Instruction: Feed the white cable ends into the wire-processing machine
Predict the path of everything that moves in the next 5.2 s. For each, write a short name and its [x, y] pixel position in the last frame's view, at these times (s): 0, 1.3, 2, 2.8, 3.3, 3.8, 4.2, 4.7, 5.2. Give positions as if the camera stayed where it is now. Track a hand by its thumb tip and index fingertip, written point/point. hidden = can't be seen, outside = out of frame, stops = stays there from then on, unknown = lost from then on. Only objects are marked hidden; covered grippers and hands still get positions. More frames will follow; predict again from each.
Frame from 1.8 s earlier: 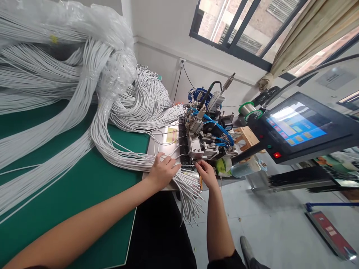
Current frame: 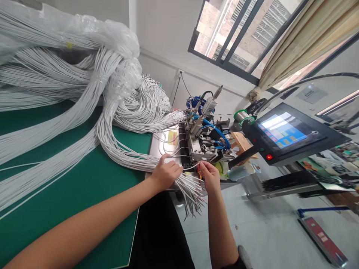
white cable: [188, 169] [186, 166] [181, 155] hidden hidden hidden hidden hidden hidden
left hand: [180, 169]/[182, 169] [176, 168]/[181, 166] [177, 169]/[182, 169] [174, 171]/[181, 170] [173, 171]/[183, 170] [173, 171]/[184, 170] [176, 170]/[184, 169] stops
right hand: [201, 164]/[198, 164] [198, 166]/[198, 172] [201, 167]/[201, 169] [257, 140]/[267, 136] [266, 138]/[274, 135] [268, 136]/[275, 130] [240, 144]/[237, 143] [202, 163]/[200, 162] [203, 164]/[197, 165]

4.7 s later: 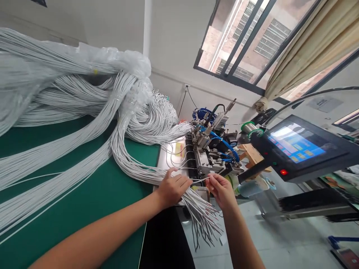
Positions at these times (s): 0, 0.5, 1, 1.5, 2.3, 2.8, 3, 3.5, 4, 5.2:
white cable: [197, 182] [196, 183] [195, 180] [195, 180] [193, 179] [190, 170] stops
left hand: [186, 185]/[191, 183] [183, 185]/[189, 184] [185, 183]/[190, 182] [186, 182]/[189, 181] [182, 182]/[184, 183] [180, 185]/[184, 184] [181, 185]/[185, 184] [180, 186]/[185, 183] [181, 186]/[185, 183] [189, 189]/[194, 187]
right hand: [210, 177]/[208, 177] [211, 179]/[205, 179] [207, 181]/[206, 183] [207, 181]/[207, 186] [203, 180]/[206, 185] [213, 190]/[211, 193] [213, 193]/[211, 195] [213, 194]/[211, 196] [212, 195]/[211, 196] [212, 186]/[211, 190]

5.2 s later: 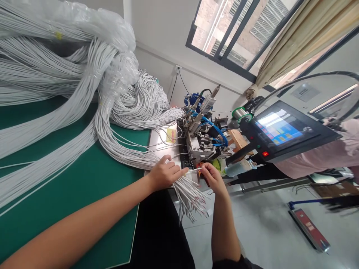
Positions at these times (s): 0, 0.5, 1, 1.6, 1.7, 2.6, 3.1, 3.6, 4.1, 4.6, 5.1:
white cable: [192, 171] [190, 167] [188, 163] [185, 163] [185, 164] [182, 153] [182, 153] [182, 153] hidden hidden hidden
white cable: hidden hidden hidden hidden hidden [189, 167] [188, 167] [188, 164] [186, 163] [185, 163] [182, 153]
left hand: [181, 171]/[186, 169] [182, 168]/[183, 169] [180, 164]/[182, 165] [175, 164]/[179, 164] [175, 164]/[179, 165] [177, 165]/[183, 163] [179, 165]/[179, 167] [179, 164]/[182, 165] [178, 163]/[180, 164] [175, 163]/[179, 165] [175, 166]/[180, 165]
right hand: [203, 168]/[202, 171] [199, 161]/[196, 162] [196, 164]/[196, 166] [195, 163]/[196, 168] [196, 163]/[197, 167] [199, 168]/[198, 170] [199, 161]/[196, 163] [196, 164]/[196, 165] [195, 162]/[197, 168] [197, 164]/[197, 170] [199, 181]/[199, 183]

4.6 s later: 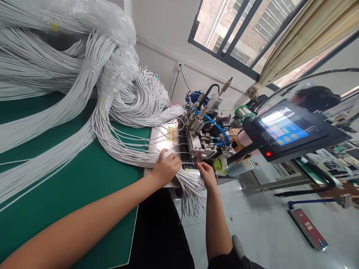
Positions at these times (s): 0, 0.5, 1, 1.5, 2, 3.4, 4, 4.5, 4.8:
white cable: [186, 163] [184, 153] [184, 153] [184, 153] [184, 153] hidden hidden hidden hidden
white cable: hidden hidden [192, 168] [190, 166] [190, 167] [183, 153] [183, 153] hidden hidden
left hand: [176, 163]/[180, 164] [176, 166]/[181, 165] [180, 168]/[188, 165] [181, 167]/[181, 168] [180, 165]/[182, 167] [178, 167]/[184, 165] [180, 164]/[181, 166] [179, 162]/[180, 164] [176, 162]/[179, 163]
right hand: [198, 163]/[198, 169] [200, 181]/[200, 183] [201, 167]/[201, 169] [202, 161]/[198, 162] [201, 164]/[198, 164] [202, 169]/[201, 171] [201, 163]/[197, 162] [197, 162]/[197, 166] [196, 161]/[198, 166]

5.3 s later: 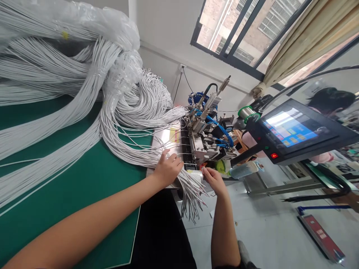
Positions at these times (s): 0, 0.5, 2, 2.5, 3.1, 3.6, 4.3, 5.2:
white cable: hidden [196, 174] [191, 165] [189, 163] [188, 164] [188, 164] hidden hidden
white cable: hidden hidden hidden hidden [195, 188] [198, 179] [195, 174] [195, 171]
left hand: [178, 164]/[182, 164] [178, 164]/[182, 164] [182, 165]/[185, 166] [180, 164]/[182, 166] [178, 166]/[182, 166] [181, 169]/[187, 168] [185, 177]/[191, 176] [183, 176]/[193, 177]
right hand: [203, 169]/[203, 177] [210, 176]/[208, 177] [201, 165]/[200, 167] [198, 163]/[199, 168] [206, 190]/[205, 192] [212, 181]/[210, 182] [207, 163]/[205, 168] [204, 162]/[204, 166]

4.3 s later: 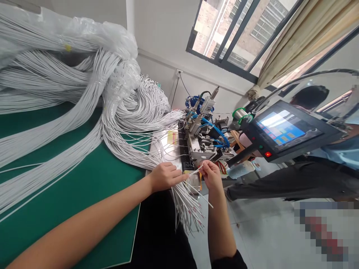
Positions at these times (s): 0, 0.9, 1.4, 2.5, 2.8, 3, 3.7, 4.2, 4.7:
white cable: [192, 173] [192, 170] [188, 165] [186, 164] [184, 156] [184, 156] hidden hidden hidden
white cable: hidden hidden hidden hidden [190, 174] [189, 175] [189, 165] stops
left hand: [183, 176]/[188, 176] [181, 176]/[190, 176] [182, 167]/[182, 167] [174, 166]/[175, 169] [175, 170]/[180, 162] [175, 170]/[181, 161] [180, 166]/[184, 164] stops
right hand: [203, 163]/[202, 167] [201, 162]/[201, 166] [196, 164]/[197, 168] [197, 164]/[198, 170] [201, 175]/[200, 177] [197, 179]/[198, 178] [199, 163]/[199, 166] [198, 161]/[196, 161] [197, 165]/[197, 167]

